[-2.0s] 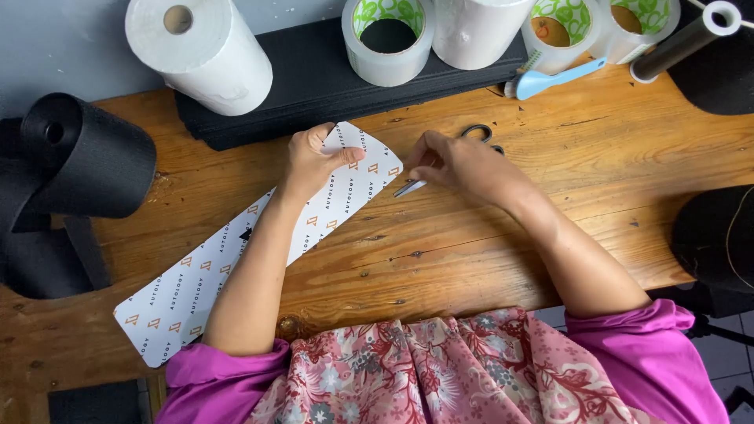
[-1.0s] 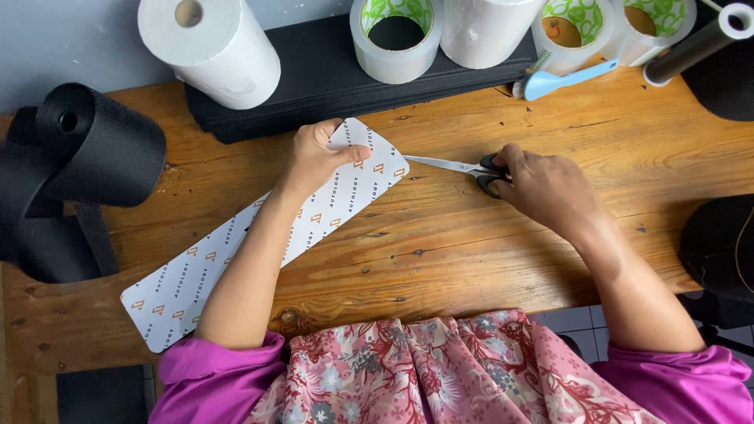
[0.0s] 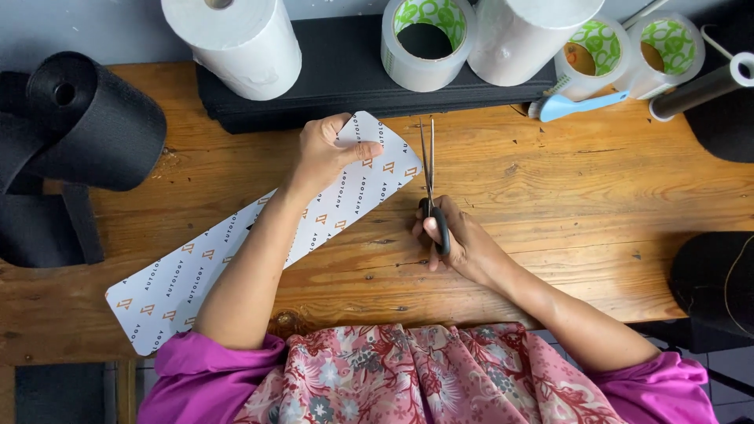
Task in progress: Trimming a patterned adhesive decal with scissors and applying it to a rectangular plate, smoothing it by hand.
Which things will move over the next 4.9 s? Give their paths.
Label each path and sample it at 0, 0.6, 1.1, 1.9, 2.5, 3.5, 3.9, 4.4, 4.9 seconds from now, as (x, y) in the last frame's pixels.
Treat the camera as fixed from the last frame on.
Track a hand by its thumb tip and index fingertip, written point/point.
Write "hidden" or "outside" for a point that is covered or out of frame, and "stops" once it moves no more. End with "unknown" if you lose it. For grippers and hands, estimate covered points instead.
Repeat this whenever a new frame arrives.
white patterned decal with black backing plate: (264, 232) (273, 233) (274, 235) (275, 236) (277, 234) (278, 235) (282, 235) (289, 224) (290, 224)
black-handled scissors: (430, 194) (431, 192) (432, 191) (430, 189) (430, 191) (440, 181) (487, 174) (515, 172) (515, 176)
left hand: (394, 148)/(365, 151) (394, 144)/(369, 149) (392, 148)/(369, 147) (385, 146)/(370, 143) (383, 146)/(368, 141) (385, 148)/(369, 145) (410, 163)/(390, 156) (433, 191)/(384, 165) (432, 198)/(406, 182)
right hand: (423, 214)/(418, 222) (427, 211)/(420, 221) (426, 214)/(425, 221) (426, 210)/(420, 218) (426, 211)/(422, 218) (434, 206)/(443, 214) (500, 197)/(516, 179) (531, 194)/(542, 176) (449, 200)/(445, 195)

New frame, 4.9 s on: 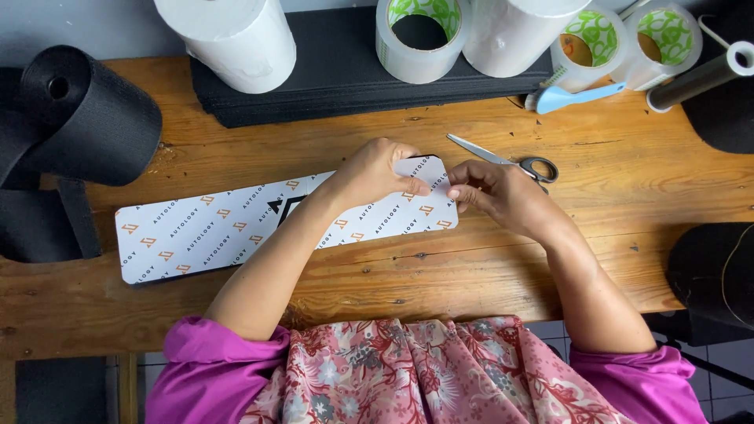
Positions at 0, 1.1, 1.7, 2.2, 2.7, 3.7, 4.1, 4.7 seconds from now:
white patterned decal with black backing plate: (287, 218) (307, 228) (343, 184) (273, 129) (223, 142) (252, 146) (252, 138) (259, 134)
left hand: (430, 191)/(404, 176) (415, 184)/(415, 161) (379, 162)/(341, 162) (210, 64)/(188, 44) (139, 124)/(142, 112) (184, 123)/(202, 114) (178, 125)/(178, 115) (179, 122)/(163, 118)
right hand: (447, 194)/(443, 188) (455, 185)/(464, 186) (515, 156)/(526, 106) (400, 268)/(389, 195) (404, 216)/(417, 217) (417, 199)/(421, 200) (422, 191)/(421, 192) (431, 191)/(427, 184)

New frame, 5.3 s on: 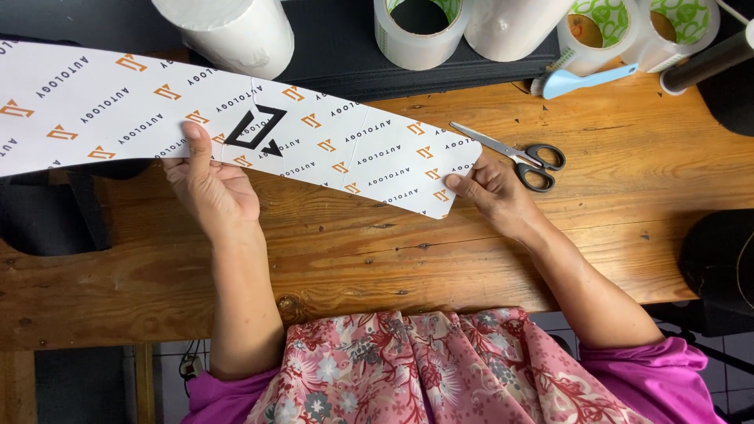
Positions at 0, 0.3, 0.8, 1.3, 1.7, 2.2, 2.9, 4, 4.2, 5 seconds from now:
white patterned decal with black backing plate: (256, 127) (263, 126) (278, 137) (274, 164) (277, 158) (291, 167) (356, 203) (362, 198) (361, 197) (356, 203)
left hand: (188, 117)/(167, 113) (193, 118)/(181, 114) (195, 147)/(180, 139) (200, 178)/(182, 165) (205, 168)/(192, 158) (218, 182)/(210, 171) (389, 272)/(391, 195) (396, 237)/(404, 185) stops
right hand: (436, 177)/(430, 169) (443, 169)/(440, 165) (461, 166)/(460, 165) (448, 179)/(445, 175) (445, 183)/(443, 183) (457, 175)/(446, 175) (511, 187)/(500, 187) (545, 164)/(524, 137) (510, 200)/(511, 162) (508, 184)/(510, 148)

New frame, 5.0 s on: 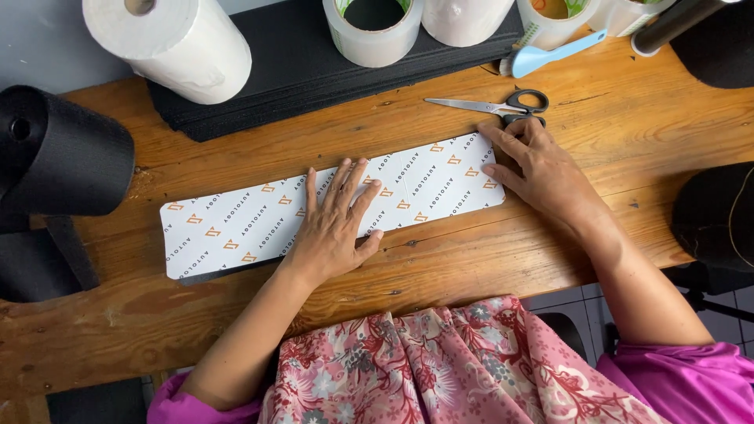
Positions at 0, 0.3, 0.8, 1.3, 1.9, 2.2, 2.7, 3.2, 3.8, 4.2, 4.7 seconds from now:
left hand: (380, 234)/(381, 186) (394, 231)/(377, 185) (401, 229)/(391, 176) (420, 224)/(405, 168) (425, 221)/(407, 165) (425, 220)/(407, 165) (425, 219)/(417, 166) (427, 218)/(419, 165) (425, 221)/(418, 167) (425, 219)/(417, 165) (366, 236)/(363, 182)
right hand: (486, 168)/(484, 130) (484, 165)/(485, 123) (484, 161)/(484, 127) (488, 153)/(486, 128) (491, 154)/(485, 129) (504, 162)/(487, 126) (492, 174)/(490, 119) (516, 162)/(503, 121) (422, 208)/(415, 151) (422, 219)/(416, 154) (422, 221)/(415, 154)

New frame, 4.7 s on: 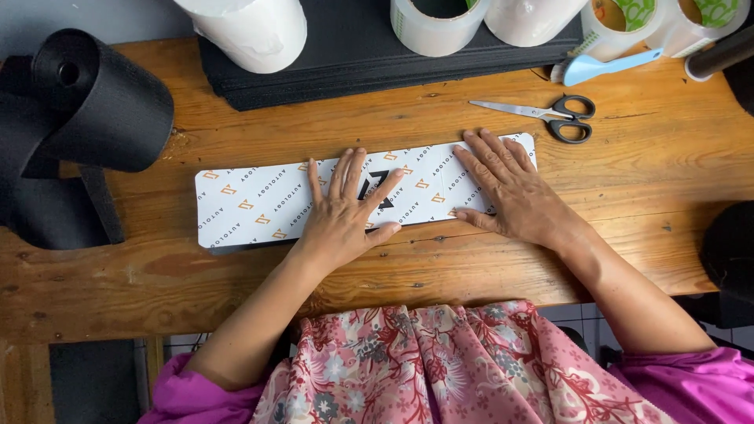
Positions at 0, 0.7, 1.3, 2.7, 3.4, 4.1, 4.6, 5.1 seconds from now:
left hand: (397, 226)/(401, 171) (397, 227)/(402, 172) (358, 240)/(338, 169) (256, 221)/(241, 182) (341, 223)/(307, 172) (312, 226)/(274, 177) (416, 204)/(403, 155) (432, 211)/(423, 151)
right hand: (454, 217)/(456, 149) (449, 223)/(446, 164) (409, 211)/(398, 162) (407, 216)/(399, 163) (409, 216)/(400, 162) (408, 214)/(400, 161) (412, 209)/(404, 159) (463, 196)/(471, 143)

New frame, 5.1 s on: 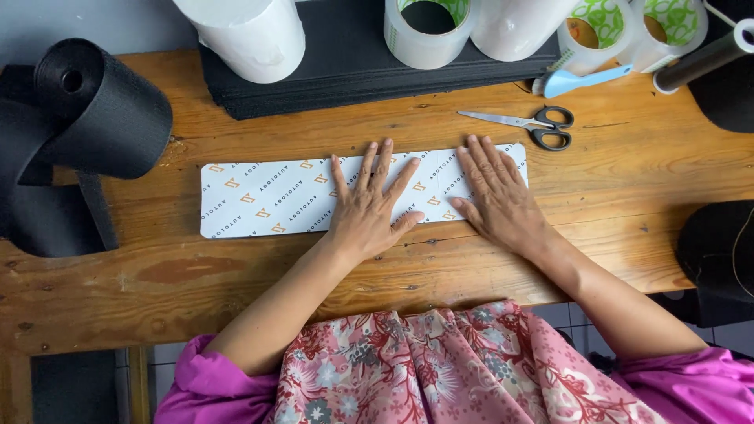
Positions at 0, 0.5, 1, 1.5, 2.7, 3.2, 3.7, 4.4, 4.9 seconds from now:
left hand: (424, 214)/(415, 157) (431, 225)/(417, 159) (416, 219)/(403, 159) (249, 209)/(199, 185) (257, 212)/(272, 174) (381, 218)/(370, 161) (320, 206)/(295, 158) (332, 237)/(312, 168) (400, 220)/(400, 160)
right hand: (453, 201)/(459, 149) (472, 198)/(492, 148) (412, 202)/(410, 151) (410, 201)/(403, 154) (413, 201)/(405, 155) (413, 201)/(404, 155) (414, 202)/(405, 155) (414, 201)/(405, 154) (411, 192)/(403, 146)

